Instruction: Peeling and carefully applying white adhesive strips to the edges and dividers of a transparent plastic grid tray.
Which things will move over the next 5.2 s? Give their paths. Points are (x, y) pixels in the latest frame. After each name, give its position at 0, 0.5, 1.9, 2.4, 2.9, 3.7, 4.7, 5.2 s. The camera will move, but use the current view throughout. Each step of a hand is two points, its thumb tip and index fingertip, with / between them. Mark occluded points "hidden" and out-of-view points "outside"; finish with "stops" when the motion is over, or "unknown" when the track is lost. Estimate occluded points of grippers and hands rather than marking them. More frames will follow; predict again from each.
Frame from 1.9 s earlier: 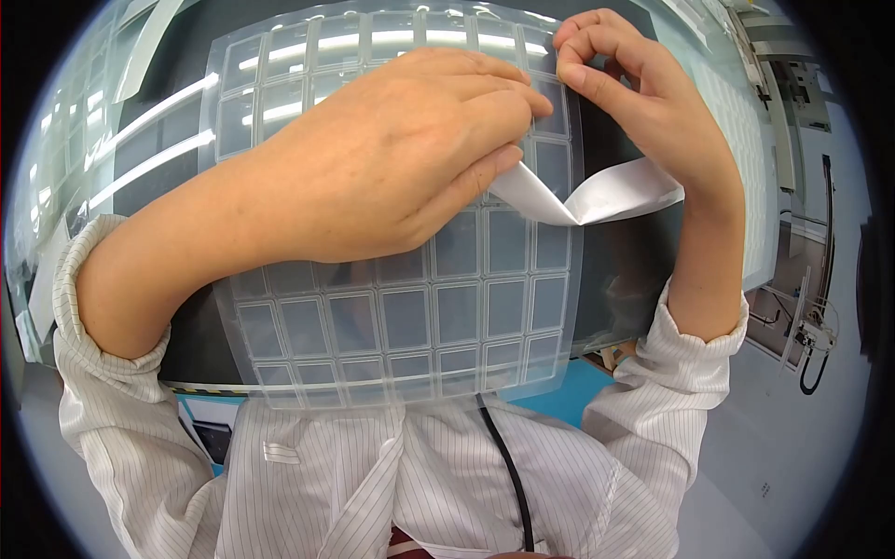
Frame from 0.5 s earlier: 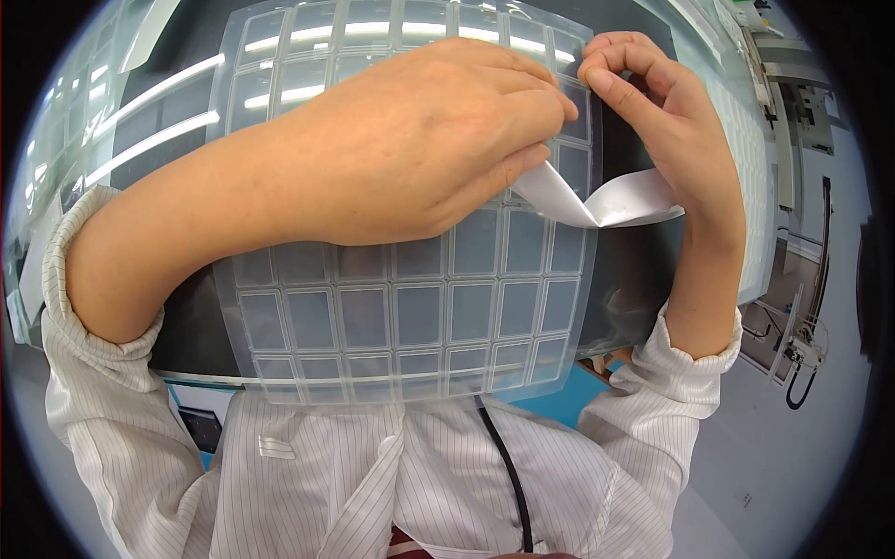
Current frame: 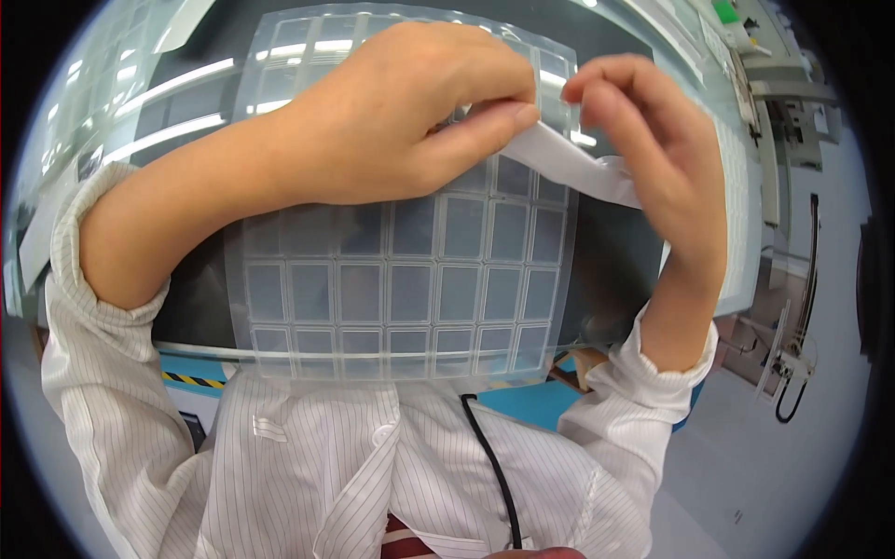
long white adhesive backing strip: (582, 169) (558, 143) (553, 300) (554, 301) (551, 299) (543, 298) (548, 211) (563, 251)
left hand: (510, 120)/(496, 114) (492, 124)/(462, 147) (490, 215)/(535, 198) (496, 213)/(542, 194) (512, 219)/(522, 196) (508, 213)/(512, 193) (491, 180)/(468, 185) (497, 200)/(486, 214)
right hand: (584, 107)/(577, 82) (533, 128)/(533, 107) (559, 148)/(564, 147) (556, 153)/(564, 149) (559, 152)/(566, 154) (555, 145)/(555, 148) (525, 229)/(525, 182) (516, 203)/(526, 191)

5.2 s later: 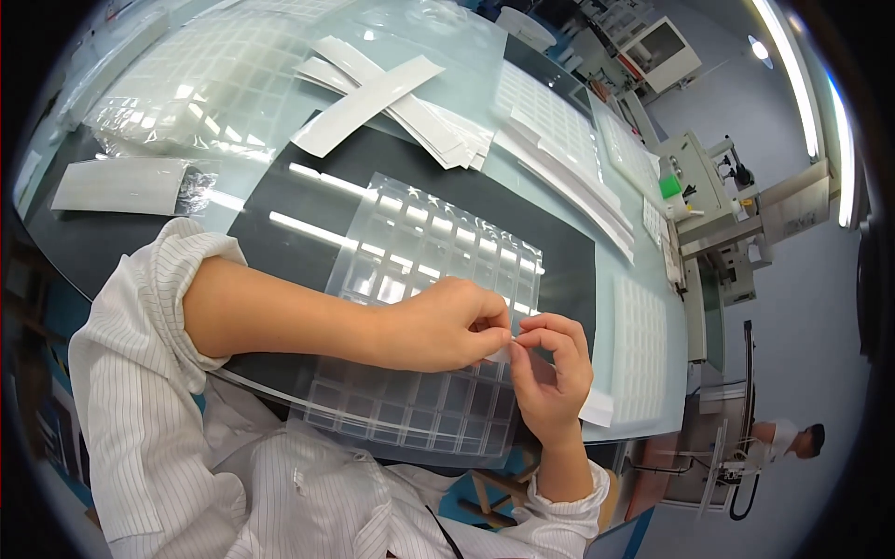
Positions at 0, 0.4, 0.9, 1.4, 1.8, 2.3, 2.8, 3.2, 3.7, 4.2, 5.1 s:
long white adhesive backing strip: (540, 372) (540, 404) (528, 414) (541, 411) (538, 409) (535, 416) (537, 419) (532, 378) (534, 397) (522, 401) (524, 385)
left hand: (507, 340)/(495, 349) (502, 371)/(486, 369) (485, 373)/(493, 366) (490, 363)/(500, 360) (486, 360)/(496, 357) (485, 379)/(498, 369) (489, 377)/(507, 370) (509, 365)/(506, 360) (527, 365)/(504, 391) (473, 383)/(473, 380) (471, 367)/(482, 365)
right hand: (513, 344)/(523, 337) (546, 349)/(550, 344) (534, 333)/(535, 334) (538, 340)/(541, 338) (534, 341)/(536, 335) (547, 349)/(545, 344) (529, 333)/(534, 325) (541, 366)/(546, 344) (513, 375)/(523, 369) (549, 328)/(549, 328) (546, 353)/(542, 349)

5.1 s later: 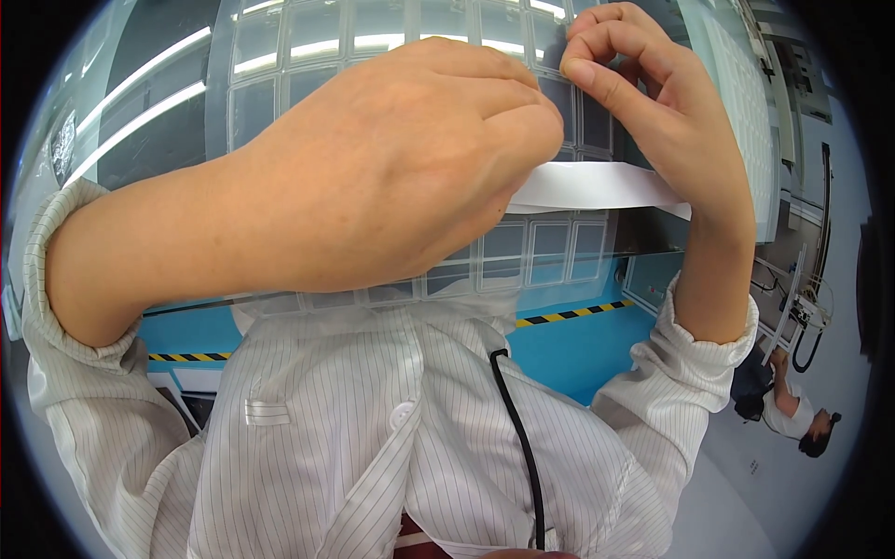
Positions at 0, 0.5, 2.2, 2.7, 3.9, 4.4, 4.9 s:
long white adhesive backing strip: (594, 186) (577, 172) (631, 322) (567, 272) (503, 249) (553, 282) (547, 308)
left hand: (483, 162)/(502, 155) (478, 162)/(468, 147) (506, 291)/(528, 281) (419, 200)/(453, 185) (324, 235)/(368, 190) (444, 346)/(434, 309) (415, 394)/(415, 354)
right hand: (631, 119)/(619, 109) (548, 65)/(564, 66) (602, 289)/(622, 275) (596, 349)/(613, 303) (550, 287)/(519, 250) (713, 253)/(688, 167) (726, 209)/(721, 172)

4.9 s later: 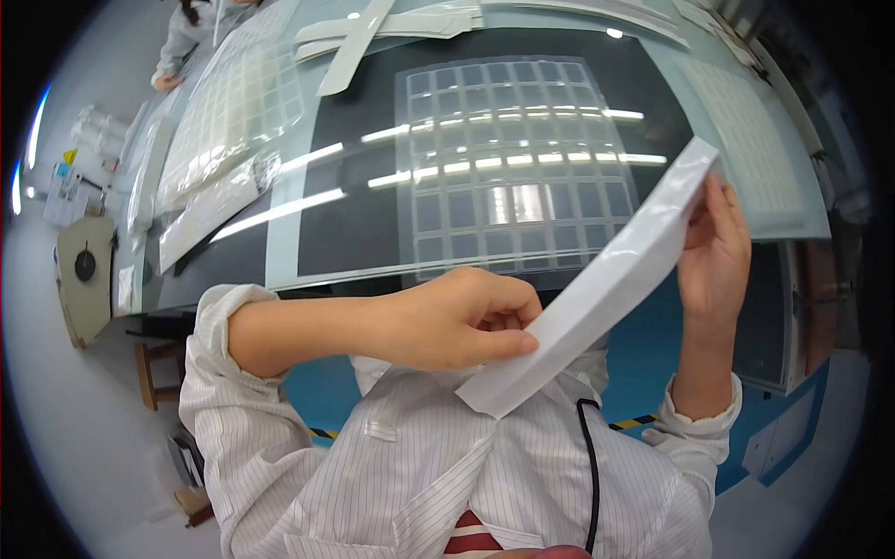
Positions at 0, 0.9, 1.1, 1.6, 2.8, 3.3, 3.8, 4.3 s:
long white adhesive backing strip: (613, 284) (402, 264) (426, 260) (430, 267) (432, 225) (427, 222) (431, 218) (422, 214)
left hand: (528, 350)/(530, 333) (456, 276)/(468, 231) (491, 274)/(510, 241) (507, 272)/(527, 258) (522, 275)/(530, 251) (514, 278)/(526, 253) (524, 272)/(539, 250) (535, 251)/(533, 238)
right hand: (720, 187)/(705, 166) (534, 277)/(532, 270) (562, 278)/(551, 269) (575, 287)/(579, 266) (572, 210)/(576, 210) (571, 216)/(575, 212) (585, 209)/(583, 209) (586, 193)/(585, 187)

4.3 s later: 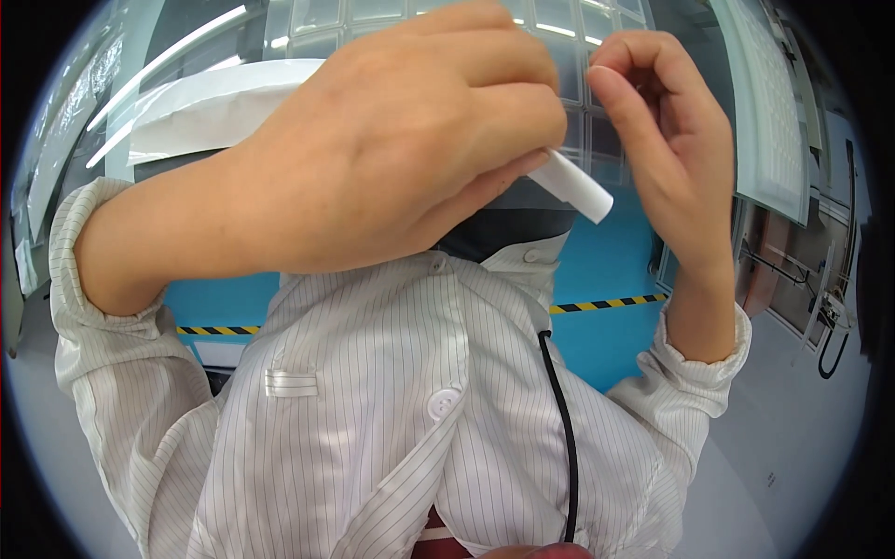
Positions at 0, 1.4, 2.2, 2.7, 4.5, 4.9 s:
long white adhesive backing strip: (301, 87) (333, 67) (341, 65) (312, 55) (278, 69) (275, 71)
left hand: (517, 166)/(525, 149) (517, 127)/(540, 112) (523, 132)/(544, 116) (502, 118)/(503, 99) (475, 110)/(484, 92) (472, 104)/(491, 87)
right hand: (605, 87)/(604, 76) (600, 59)/(606, 63) (612, 68)/(609, 71) (592, 38)/(597, 40) (542, 53)/(545, 42) (547, 45)/(545, 47)

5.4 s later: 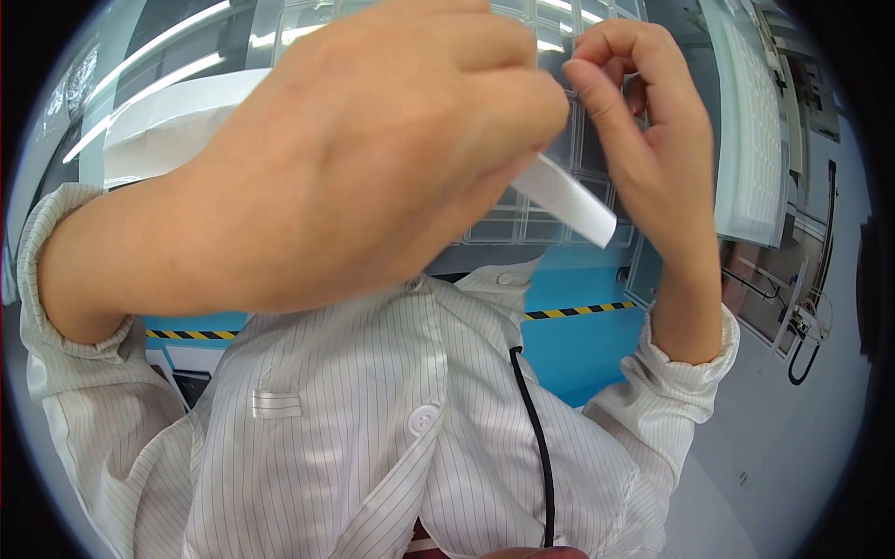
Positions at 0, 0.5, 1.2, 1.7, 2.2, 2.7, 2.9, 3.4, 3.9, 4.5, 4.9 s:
long white adhesive backing strip: (252, 88) (182, 128) (264, 109) (264, 105) (257, 113) (249, 112) (257, 118) (262, 113) (268, 105) (261, 107) (255, 118)
left hand: (505, 172)/(528, 159) (454, 151)/(471, 127) (418, 203)/(443, 179) (422, 205)/(443, 181) (407, 205)/(433, 181) (402, 205)/(434, 177) (424, 225)/(429, 191) (431, 218)/(434, 184) (438, 215)/(440, 181) (433, 213)/(441, 182) (407, 213)/(435, 189)
right hand: (583, 80)/(582, 60) (571, 145)/(571, 127) (537, 82)/(539, 78) (541, 81)/(539, 69) (528, 97)/(532, 79) (529, 77)/(533, 70) (526, 77)/(533, 75) (534, 75)/(541, 62) (541, 89)/(537, 70) (546, 73)/(542, 75) (517, 76)/(523, 62)

